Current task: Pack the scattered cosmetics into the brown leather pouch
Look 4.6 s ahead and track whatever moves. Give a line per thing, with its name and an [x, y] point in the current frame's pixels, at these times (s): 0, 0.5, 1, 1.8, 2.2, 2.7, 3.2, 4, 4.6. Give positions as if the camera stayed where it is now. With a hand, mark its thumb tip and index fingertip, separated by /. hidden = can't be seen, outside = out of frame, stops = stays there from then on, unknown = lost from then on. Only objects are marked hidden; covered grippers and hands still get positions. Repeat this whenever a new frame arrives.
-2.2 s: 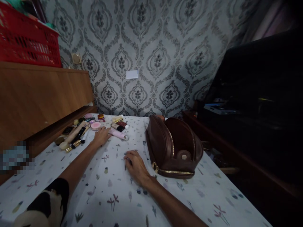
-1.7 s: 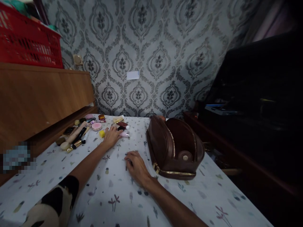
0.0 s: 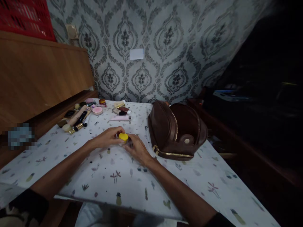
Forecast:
small white jar with yellow lid: [123, 138] [131, 136] [129, 137] [130, 144] [129, 144] [130, 140] [133, 142] [130, 140] [128, 135]
left hand: [124, 140]/[125, 136] [130, 140]/[131, 132] [131, 143]/[131, 135] [135, 149]/[128, 143] [133, 149]/[128, 143] [130, 145]/[131, 138] [136, 147]/[134, 137] [128, 132]/[128, 138] [125, 127]/[125, 135]
right hand: [123, 145]/[123, 134] [130, 136]/[129, 133] [129, 138]/[128, 134] [130, 136]/[132, 141] [129, 137]/[131, 141] [128, 142]/[128, 135] [135, 130]/[134, 139] [133, 133]/[131, 139] [128, 137]/[131, 128]

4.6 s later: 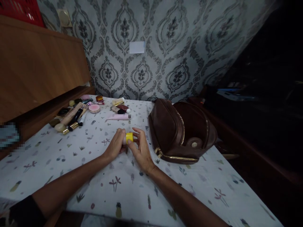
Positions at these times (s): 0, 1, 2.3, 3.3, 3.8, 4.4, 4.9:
small white jar with yellow lid: [128, 137] [129, 140] [128, 140] [206, 112] [191, 122] [185, 136] hidden
left hand: [125, 128]/[124, 137] [127, 130]/[126, 138] [126, 131]/[126, 138] [186, 141]/[195, 133] [180, 156]/[193, 146] [178, 153]/[194, 147] [177, 152]/[192, 147]
right hand: [129, 140]/[132, 129] [132, 135]/[131, 134] [130, 138]/[130, 136] [205, 112]/[204, 103] [189, 124]/[187, 115] [189, 139]/[184, 135] [184, 141]/[176, 134]

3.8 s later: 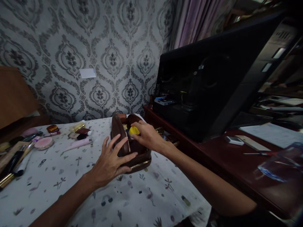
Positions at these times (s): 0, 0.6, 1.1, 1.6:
small white jar with yellow lid: [134, 132] [134, 144] hidden hidden
right hand: [132, 135]/[130, 127] [136, 147]/[133, 144] [133, 149]/[129, 145] [137, 150]/[132, 146]

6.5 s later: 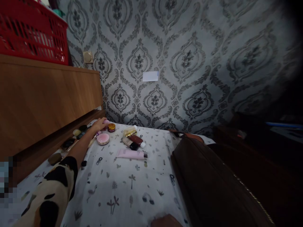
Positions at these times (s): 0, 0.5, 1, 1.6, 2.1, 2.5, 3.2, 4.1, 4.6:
pink cosmetic jar: [106, 122] [107, 127] [110, 132] [114, 146] [109, 164] [116, 207] outside outside outside
left hand: [108, 123]/[106, 120] [108, 122]/[106, 125] [111, 129]/[113, 128] [116, 141]/[116, 141] [115, 160]/[115, 151] outside/[117, 189] outside/[152, 202] outside/[146, 216] outside/[155, 212]

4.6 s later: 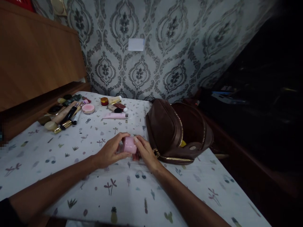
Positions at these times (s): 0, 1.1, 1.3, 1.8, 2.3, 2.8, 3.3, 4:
pink cosmetic jar: [130, 146] [129, 145] [129, 145] [136, 140] [151, 132] [171, 133] [201, 131] [194, 135]
left hand: [131, 153]/[130, 136] [126, 150]/[128, 135] [127, 149]/[128, 134] [134, 147]/[135, 129] [152, 114]/[154, 119] [170, 108]/[178, 118] [185, 138]/[191, 124] [179, 139]/[184, 131]
right hand: [134, 137]/[129, 143] [126, 151]/[130, 136] [125, 152]/[130, 136] [131, 144]/[137, 131] [147, 137]/[157, 119] [165, 140]/[178, 121] [201, 134]/[205, 120] [189, 138]/[190, 126]

